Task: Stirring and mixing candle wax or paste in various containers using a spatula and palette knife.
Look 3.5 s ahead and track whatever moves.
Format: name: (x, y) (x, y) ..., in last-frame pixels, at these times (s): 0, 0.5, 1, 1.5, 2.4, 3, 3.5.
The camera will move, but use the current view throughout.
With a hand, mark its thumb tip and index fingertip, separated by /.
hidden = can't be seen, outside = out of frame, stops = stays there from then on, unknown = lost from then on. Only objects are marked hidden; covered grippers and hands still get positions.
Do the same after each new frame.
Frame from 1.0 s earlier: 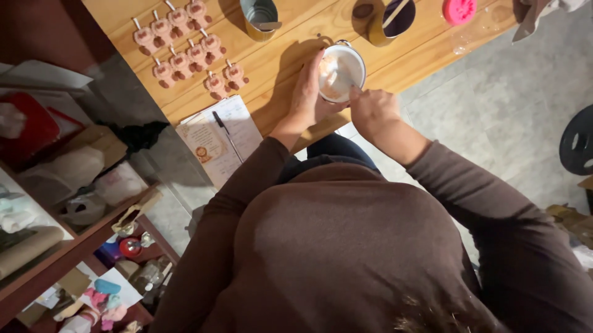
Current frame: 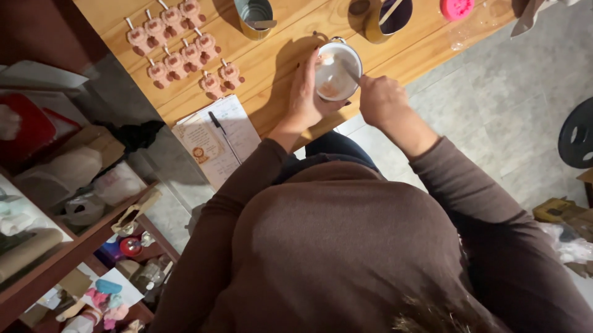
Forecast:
metal palette knife: (354, 75) (336, 100) hidden hidden hidden (350, 86) (354, 77)
right hand: (366, 92)/(360, 84) (354, 112)/(346, 105) (361, 78)/(358, 73) (345, 89)/(339, 74) (342, 84)/(338, 75) (367, 79)/(367, 78) (382, 99)/(360, 78)

